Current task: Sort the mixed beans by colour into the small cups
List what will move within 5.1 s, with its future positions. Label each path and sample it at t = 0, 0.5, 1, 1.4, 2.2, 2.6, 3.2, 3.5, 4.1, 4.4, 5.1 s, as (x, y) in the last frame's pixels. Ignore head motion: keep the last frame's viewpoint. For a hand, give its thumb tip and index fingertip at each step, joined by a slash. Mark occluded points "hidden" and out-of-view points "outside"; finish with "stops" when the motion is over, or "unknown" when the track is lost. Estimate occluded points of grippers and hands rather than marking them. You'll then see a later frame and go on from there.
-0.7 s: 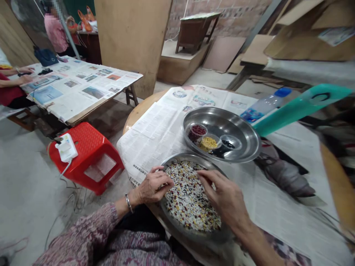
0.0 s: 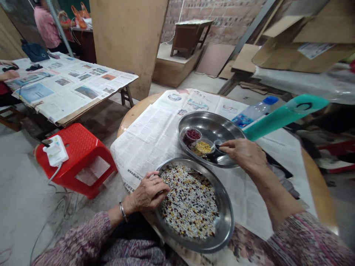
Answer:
left hand: (167, 193)/(169, 193) (168, 193)/(169, 193) (167, 192)/(169, 192) (167, 191)/(169, 192) (167, 192)/(171, 183) (168, 192)/(171, 186) (168, 191)/(171, 184) (169, 194)/(171, 180) (169, 194)/(172, 183) stops
right hand: (219, 147)/(220, 147) (218, 146)/(219, 147) (183, 201)/(183, 204) (194, 183)/(192, 182) (169, 188)/(167, 183) (183, 216)/(177, 211) (173, 201)/(169, 192) (168, 194)/(164, 188) (175, 206)/(167, 201) (197, 182)/(192, 176) (199, 197)/(194, 192)

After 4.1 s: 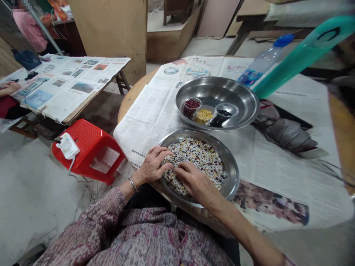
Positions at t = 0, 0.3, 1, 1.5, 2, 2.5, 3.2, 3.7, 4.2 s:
steel plate of mixed beans: (197, 168) (197, 168) (197, 168) (197, 168) (197, 168) (197, 168) (200, 174) (202, 181) (187, 177)
left hand: (172, 165)/(174, 155) (172, 164)/(174, 156) (172, 165)/(175, 158) (176, 179)/(182, 156) (186, 172)/(189, 170) (191, 170)/(188, 170) (164, 152)/(167, 151) (159, 152)/(163, 150) (155, 153)/(159, 152)
right hand: (179, 175)/(172, 173) (200, 151)/(195, 147) (203, 164)/(199, 161) (204, 159)/(202, 151) (195, 173)/(187, 167) (197, 172)/(196, 172) (237, 173)/(238, 168) unknown

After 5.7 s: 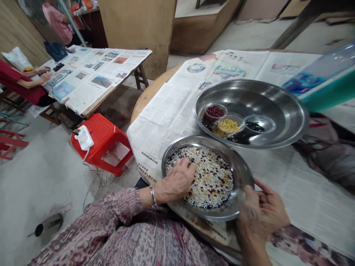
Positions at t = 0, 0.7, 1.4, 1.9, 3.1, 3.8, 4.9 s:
left hand: (187, 176)/(194, 170) (191, 158)/(194, 153) (211, 196)/(217, 193) (206, 191)/(205, 188) (210, 202)/(213, 201) (198, 182)/(204, 184) (198, 167)/(197, 168)

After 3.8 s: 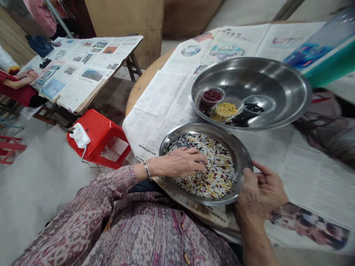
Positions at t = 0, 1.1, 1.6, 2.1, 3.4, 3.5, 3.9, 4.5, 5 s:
left hand: (196, 170)/(202, 172) (196, 156)/(195, 156) (198, 151)/(199, 151) (176, 149)/(179, 149) (197, 182)/(200, 182) (188, 174)/(191, 174) (185, 177)/(191, 177) (182, 180)/(188, 178) (182, 181)/(187, 179)
right hand: (244, 169)/(254, 160) (244, 169)/(253, 160) (244, 169)/(253, 161) (244, 169)/(254, 161) (233, 167)/(232, 159) (217, 165)/(216, 159) (184, 149)/(179, 144) (172, 146)/(172, 147) (184, 167)/(184, 169)

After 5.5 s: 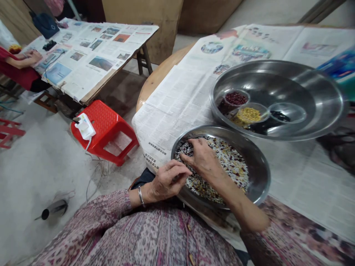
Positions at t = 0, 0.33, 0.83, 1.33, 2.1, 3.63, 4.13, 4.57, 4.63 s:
left hand: (188, 176)/(192, 176) (184, 167)/(185, 166) (187, 154)/(196, 156) (195, 164)/(196, 168) (197, 162)/(199, 163) unknown
right hand: (183, 151)/(185, 142) (183, 151)/(180, 151) (195, 160)/(191, 160) (190, 154)/(187, 146) (201, 159)/(197, 158) (194, 147)/(190, 147) (210, 144)/(202, 139) (203, 146)/(204, 142) (204, 147)/(205, 142)

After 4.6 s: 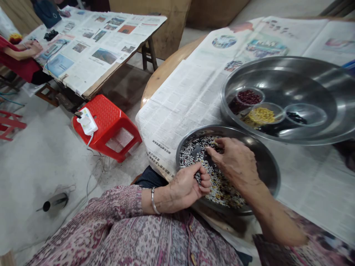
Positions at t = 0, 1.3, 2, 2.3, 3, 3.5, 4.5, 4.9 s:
left hand: (205, 164)/(202, 172) (199, 159)/(207, 162) (202, 162)/(202, 168) (203, 161)/(203, 169) (200, 161)/(207, 164) (201, 157)/(200, 165) (200, 158)/(205, 162) (201, 157)/(201, 165)
right hand: (210, 147)/(211, 142) (207, 149)/(204, 149) (202, 147)/(198, 146) (196, 150)/(192, 143) (211, 144)/(208, 143) (210, 153)/(211, 148) (218, 157)/(217, 159) (212, 152)/(210, 150)

